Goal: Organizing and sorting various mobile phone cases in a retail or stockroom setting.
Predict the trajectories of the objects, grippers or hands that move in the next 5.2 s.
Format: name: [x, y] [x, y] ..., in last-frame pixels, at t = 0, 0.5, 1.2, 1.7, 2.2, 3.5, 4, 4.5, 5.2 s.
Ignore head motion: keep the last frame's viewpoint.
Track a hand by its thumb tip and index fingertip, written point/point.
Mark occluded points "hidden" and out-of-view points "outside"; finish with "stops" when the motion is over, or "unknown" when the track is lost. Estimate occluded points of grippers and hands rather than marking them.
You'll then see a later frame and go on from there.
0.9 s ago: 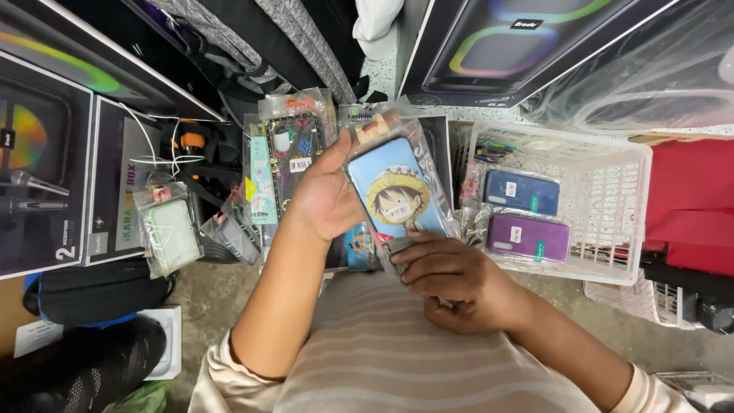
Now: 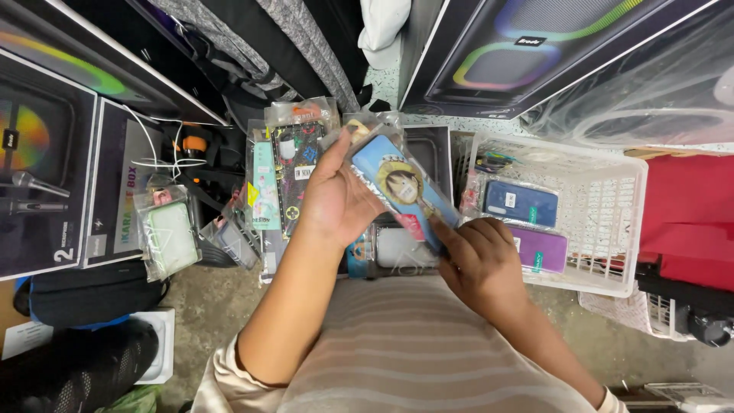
packaged blue phone case with straw-hat cartoon character: [400, 193] [434, 197] [437, 219] [412, 219] [423, 221] [419, 219] [428, 237] [421, 222] [412, 204]
grey cleaning cloth: [455, 270] [481, 276] [496, 221] hidden hidden [487, 202] [410, 185] [398, 191] hidden
left hand: [341, 132]/[386, 131] [395, 185]/[404, 167] [436, 217]/[441, 190] [437, 240]/[445, 230] [438, 239]/[452, 213] [398, 182]/[416, 173] [395, 162]/[424, 162] [388, 152]/[414, 162] [374, 146]/[414, 157]
right hand: [439, 255]/[435, 222] [487, 238]/[489, 241] [485, 210]/[509, 180] [411, 224]/[413, 206] [442, 214]/[444, 192] [509, 189]/[499, 165] [424, 203]/[402, 153] [417, 235]/[390, 209] [413, 284]/[388, 268]

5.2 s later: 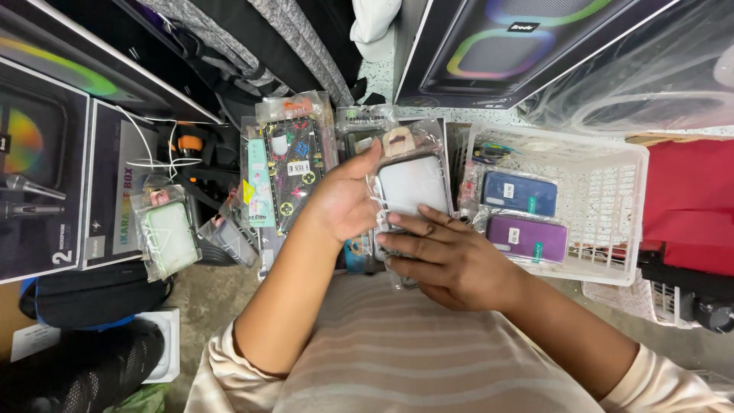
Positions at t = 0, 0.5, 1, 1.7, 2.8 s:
packaged blue phone case with straw-hat cartoon character: [415, 200] [406, 196] [405, 187] [529, 168] [522, 188]
grey cleaning cloth: hidden hidden [434, 270] [585, 220] [565, 218]
left hand: [375, 142]/[416, 152] [360, 134]/[398, 132] [340, 133]/[369, 124] [448, 141]/[445, 133] [472, 186]/[473, 164]
right hand: [418, 280]/[392, 264] [416, 278]/[393, 265] [436, 277]/[435, 252] [582, 203]/[584, 197] [552, 191]/[556, 197]

